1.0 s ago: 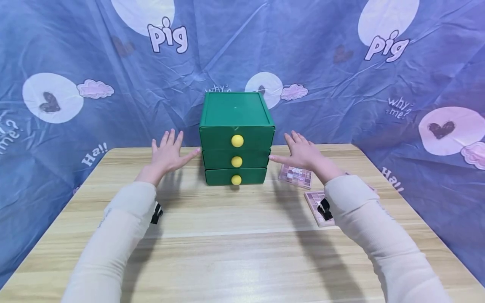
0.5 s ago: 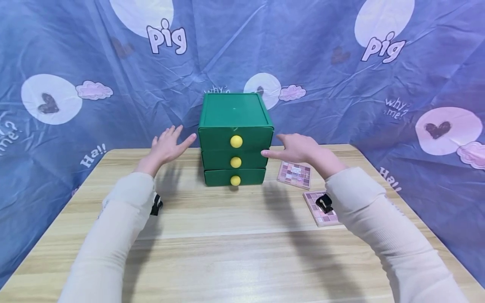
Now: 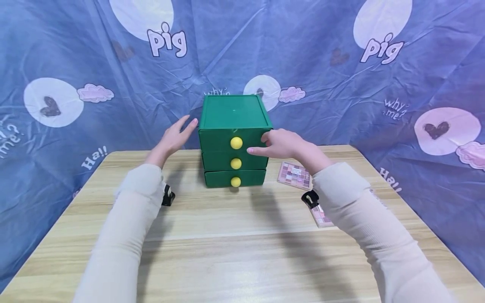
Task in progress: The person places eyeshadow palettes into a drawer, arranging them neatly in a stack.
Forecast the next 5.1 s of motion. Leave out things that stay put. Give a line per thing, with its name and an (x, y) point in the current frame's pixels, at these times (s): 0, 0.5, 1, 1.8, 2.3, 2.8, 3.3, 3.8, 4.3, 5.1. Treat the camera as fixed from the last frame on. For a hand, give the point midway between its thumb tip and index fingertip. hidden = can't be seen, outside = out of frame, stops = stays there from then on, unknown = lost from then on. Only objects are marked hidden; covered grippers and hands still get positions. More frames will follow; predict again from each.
green drawer with yellow knob: (236, 141) (236, 141) (236, 141) (235, 140) (236, 140) (236, 142) (236, 144) (237, 147) (238, 150) (239, 155)
left hand: (195, 116) (201, 110) (207, 107) stops
right hand: (263, 152) (246, 148) (240, 147) (236, 144) (236, 144) (236, 146) (237, 150) (238, 155) (239, 160) (240, 170)

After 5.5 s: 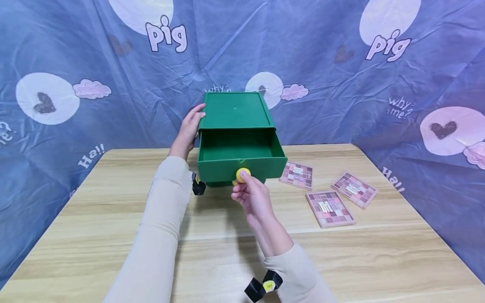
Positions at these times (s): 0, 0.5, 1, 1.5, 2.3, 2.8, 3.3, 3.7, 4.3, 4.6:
right hand: (243, 177) (245, 184) (244, 192) (243, 195) (251, 200) (268, 204) (311, 206) (327, 208) (338, 215) (340, 218)

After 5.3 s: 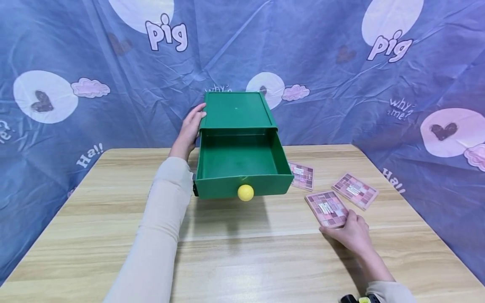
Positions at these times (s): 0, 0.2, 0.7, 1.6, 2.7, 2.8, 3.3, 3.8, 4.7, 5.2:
pink eyeshadow palette: (327, 209) (327, 209) (325, 208) (321, 202) (325, 166) (326, 161) (319, 144) (304, 135) (261, 138) (243, 144)
right hand: (344, 223) (344, 224) (340, 225) (337, 215) (351, 173) (348, 169) (344, 150) (329, 139) (286, 141) (268, 146)

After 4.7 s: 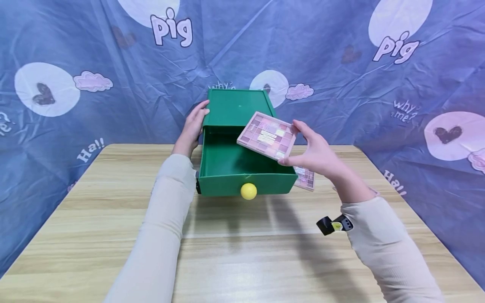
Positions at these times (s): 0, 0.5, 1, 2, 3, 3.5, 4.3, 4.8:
pink eyeshadow palette: (268, 136) (249, 143) (241, 147) (229, 161) (227, 166) stops
right hand: (292, 140) (273, 144) (265, 147) (248, 156) (245, 167) (246, 164) (260, 146) (285, 129)

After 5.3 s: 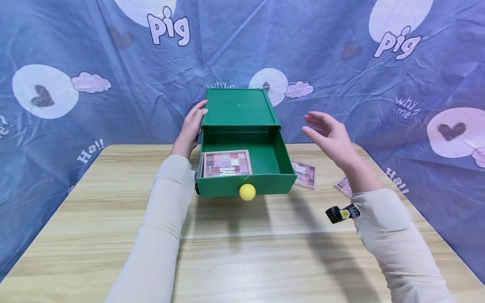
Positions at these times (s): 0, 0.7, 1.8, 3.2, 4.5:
right hand: (311, 120) (316, 141) (312, 161) (311, 176) (318, 168)

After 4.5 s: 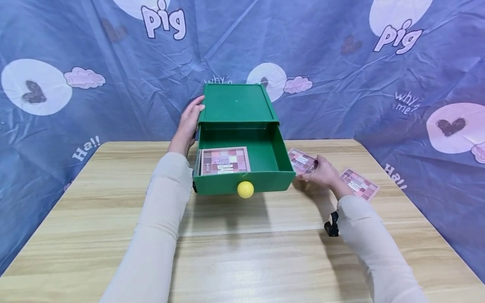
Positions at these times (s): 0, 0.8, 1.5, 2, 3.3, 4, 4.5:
pink eyeshadow palette: (300, 162) (304, 147) (311, 132) (317, 124) (296, 106) (266, 115) (246, 129)
right hand: (317, 165) (321, 150) (331, 134) (335, 129) (316, 110) (288, 115) (268, 127)

